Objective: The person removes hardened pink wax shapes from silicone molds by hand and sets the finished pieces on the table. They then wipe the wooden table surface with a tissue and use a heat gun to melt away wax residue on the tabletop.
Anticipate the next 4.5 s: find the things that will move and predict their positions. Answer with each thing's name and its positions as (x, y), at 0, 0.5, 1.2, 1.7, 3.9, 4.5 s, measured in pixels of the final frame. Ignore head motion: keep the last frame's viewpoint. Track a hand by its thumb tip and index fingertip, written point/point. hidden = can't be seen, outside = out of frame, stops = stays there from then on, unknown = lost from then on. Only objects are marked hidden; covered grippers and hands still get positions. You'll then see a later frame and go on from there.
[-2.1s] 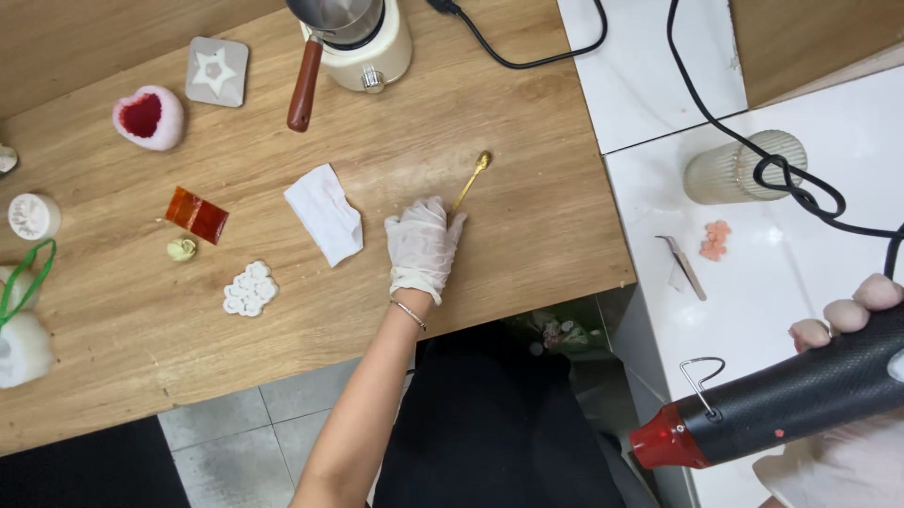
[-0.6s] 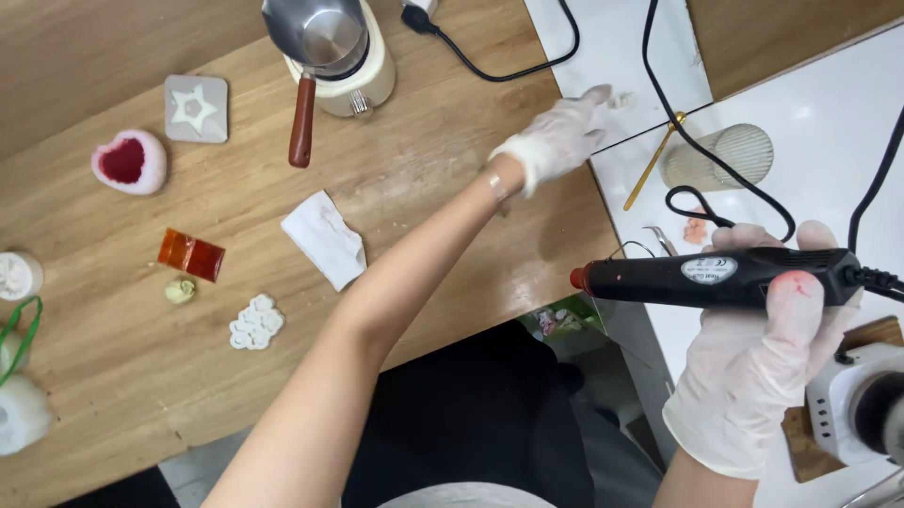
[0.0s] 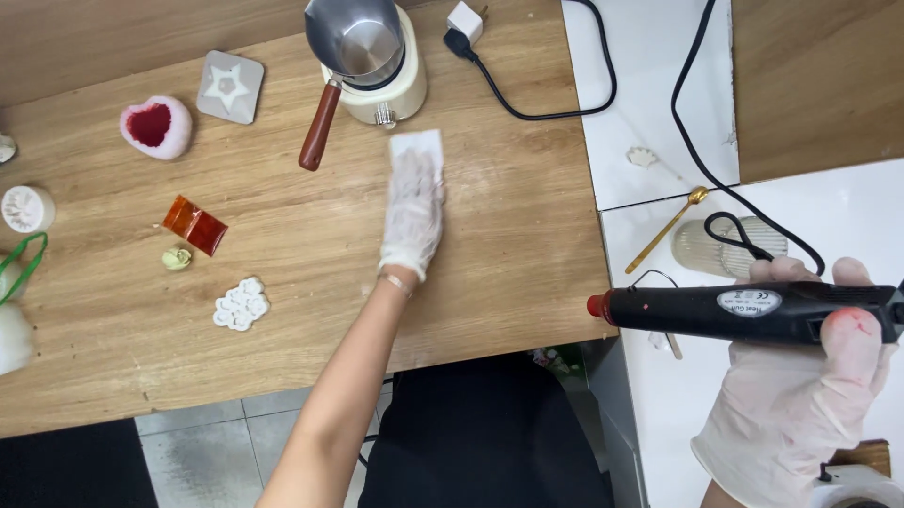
black heat gun with red nozzle: (749, 310) (771, 296) (750, 326) (763, 309) (776, 308) (766, 307)
white tissue: (417, 158) (564, 82) (551, 169) (498, 87) (412, 166) (466, 208)
left hand: (439, 187)/(424, 152) (557, 124)/(569, 88) (521, 188)/(547, 164) (485, 123)/(500, 88) (420, 208)/(437, 171) (431, 222)/(449, 192)
right hand: (844, 324)/(847, 281) (863, 313)/(860, 287) (866, 336)/(812, 316) (876, 341)/(825, 319) (794, 243)/(805, 255) (738, 237)/(761, 239)

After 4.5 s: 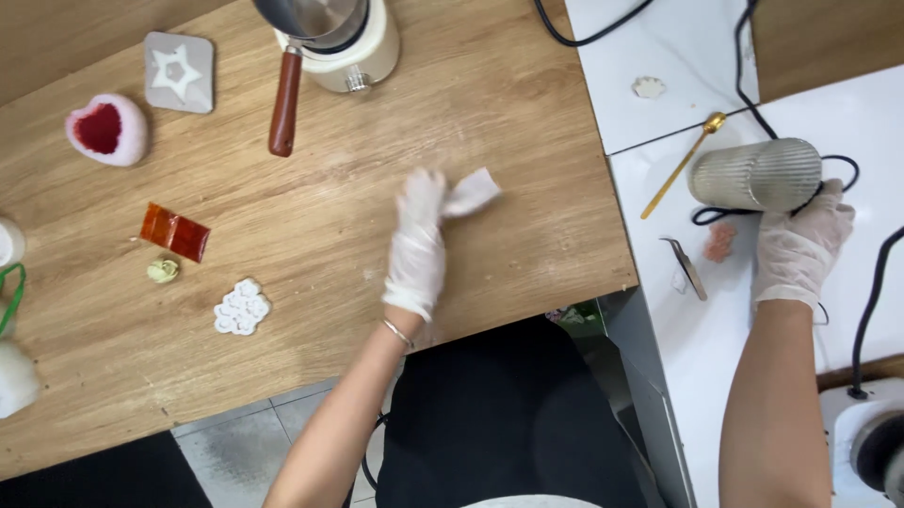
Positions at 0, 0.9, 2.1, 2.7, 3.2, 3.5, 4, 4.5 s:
white tissue: (468, 193) (599, 181) (606, 216) (556, 284) (499, 239) (519, 295) (543, 273) (548, 287)
ribbed glass cup: (756, 176) (776, 188) (593, 363) (543, 330) (534, 335) (541, 341) stops
left hand: (428, 213)/(445, 176) (586, 214)/(611, 188) (571, 212)/(622, 224) (530, 315)/(559, 309) (483, 282)/(512, 256) (506, 340)/(531, 317) (516, 265)/(530, 232) (510, 298)/(542, 280)
right hand: (784, 192)/(810, 192) (721, 197)/(828, 178) (558, 364)/(627, 347) (517, 344)/(561, 303) (508, 351)/(553, 311) (513, 347)/(549, 318) (513, 354)/(554, 317) (513, 354)/(557, 312)

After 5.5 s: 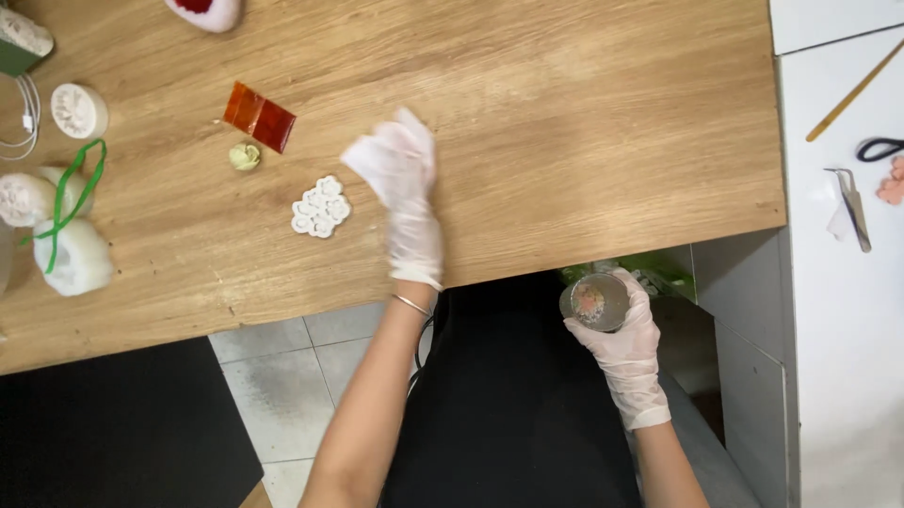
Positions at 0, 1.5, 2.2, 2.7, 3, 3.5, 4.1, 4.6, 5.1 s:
white tissue: (384, 155) (564, 230) (546, 213) outside (435, 47) (570, 269) (582, 298) (175, 127) (353, 104)
ribbed glass cup: (595, 302) (578, 295) (589, 313) (582, 320) (571, 317) (580, 324) (582, 318) (577, 324) (559, 326)
left hand: (423, 177)/(421, 151) (561, 278)/(582, 248) (542, 253)/(573, 217) (268, 40)/outside (439, 72)/(449, 32) (558, 312)/(583, 291) (539, 311)/(564, 280) (191, 153)/(149, 124) (386, 143)/(372, 94)
right hand: (567, 318)/(612, 274) (549, 306)/(587, 262) (564, 330)/(608, 278) (562, 338)/(605, 285) (549, 332)/(598, 282) (550, 330)/(588, 286) (559, 316)/(591, 275) (559, 337)/(605, 284) (545, 338)/(587, 285)

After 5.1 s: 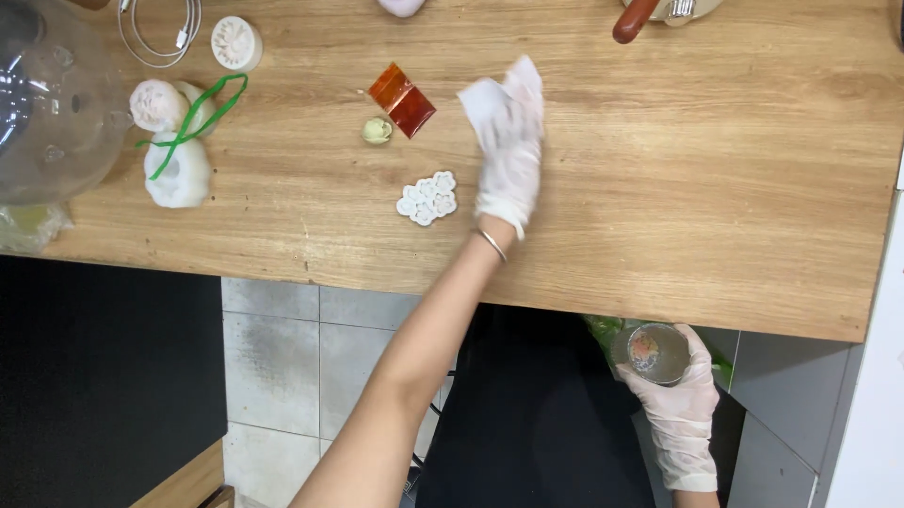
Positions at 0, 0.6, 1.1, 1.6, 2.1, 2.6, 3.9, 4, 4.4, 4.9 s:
white tissue: (501, 102) (629, 346) (531, 197) (554, 196) (545, 204) (490, 241) (819, 291) outside outside outside
ribbed glass cup: (653, 353) (653, 377) (720, 334) (668, 298) (656, 291) (656, 291) (860, 370) outside outside outside
left hand: (517, 145)/(522, 99) (628, 387)/(658, 377) (506, 207)/(490, 169) (544, 239)/(525, 150) (533, 230)/(553, 200) (483, 258)/(477, 222) (796, 384)/(822, 296) (892, 380)/outside outside outside
right hand: (618, 365)/(672, 326) (618, 372)/(663, 335) (666, 344)/(756, 303) (615, 314)/(688, 264) (781, 338)/(834, 292) outside outside outside outside outside

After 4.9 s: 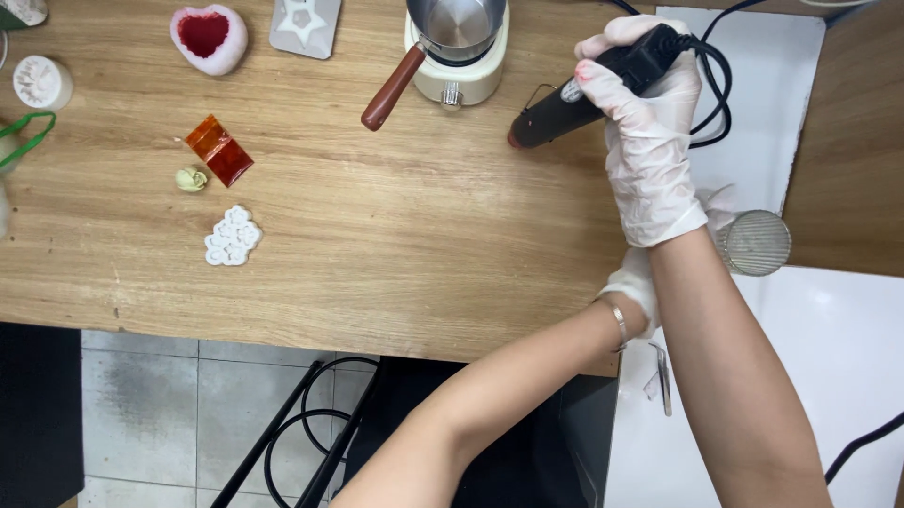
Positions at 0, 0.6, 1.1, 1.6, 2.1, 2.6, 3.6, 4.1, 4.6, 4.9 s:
black heat gun with red nozzle: (593, 89) (561, 60) (602, 43) (619, 38) (662, 43) (577, 42) (755, 164) (738, 143) (575, 110) (549, 110)
white tissue: (718, 206) (357, 250) (386, 236) (382, 228) (377, 216) (400, 247) (529, 109) (574, 174) (385, 189) (385, 187)
left hand: (689, 280)/(682, 262) (353, 238)/(337, 204) (382, 221)/(379, 209) (382, 233)/(374, 202) (390, 242)/(374, 210) (401, 244)/(389, 232) (514, 128)/(558, 121) (569, 186)/(585, 164) (376, 210)/(390, 181) (374, 209)/(388, 185)
right hand: (578, 71)/(621, 39) (538, 40)/(582, 5) (591, 6)/outside (604, 6)/outside (652, 11)/outside (562, 9)/outside (825, 158)/(826, 149) (782, 130)/(803, 115) (572, 89)/(619, 69) (542, 93)/(582, 75)

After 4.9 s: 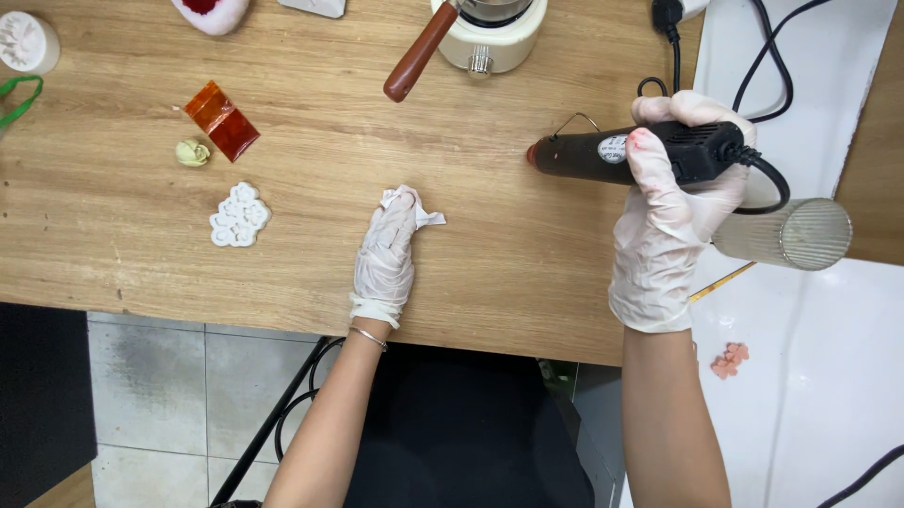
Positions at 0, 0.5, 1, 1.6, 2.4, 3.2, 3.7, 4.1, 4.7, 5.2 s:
black heat gun with red nozzle: (631, 154) (602, 156) (714, 182) (717, 192) (660, 202) (886, 279) (821, 256) (719, 229) (639, 209) (591, 201)
white tissue: (415, 209) (412, 209) (417, 210) (419, 210) (433, 206) (549, 104) (598, 231) (503, 248) stops
left hand: (402, 232)/(420, 208) (399, 234)/(415, 204) (401, 235)/(419, 205) (405, 235)/(421, 207) (422, 227)/(441, 195) (556, 141)/(572, 107) (571, 253)/(599, 218) (487, 274)/(512, 240) (486, 270)/(507, 251) (481, 270)/(505, 249)
right hand: (631, 139)/(685, 122) (594, 148)/(650, 128) (722, 166)/(785, 163) (701, 174)/(776, 169) (647, 194)/(708, 180) (896, 282)/outside (812, 243)/(895, 244) (732, 217)/(789, 214) (644, 199)/(697, 187) (589, 199)/(643, 180)

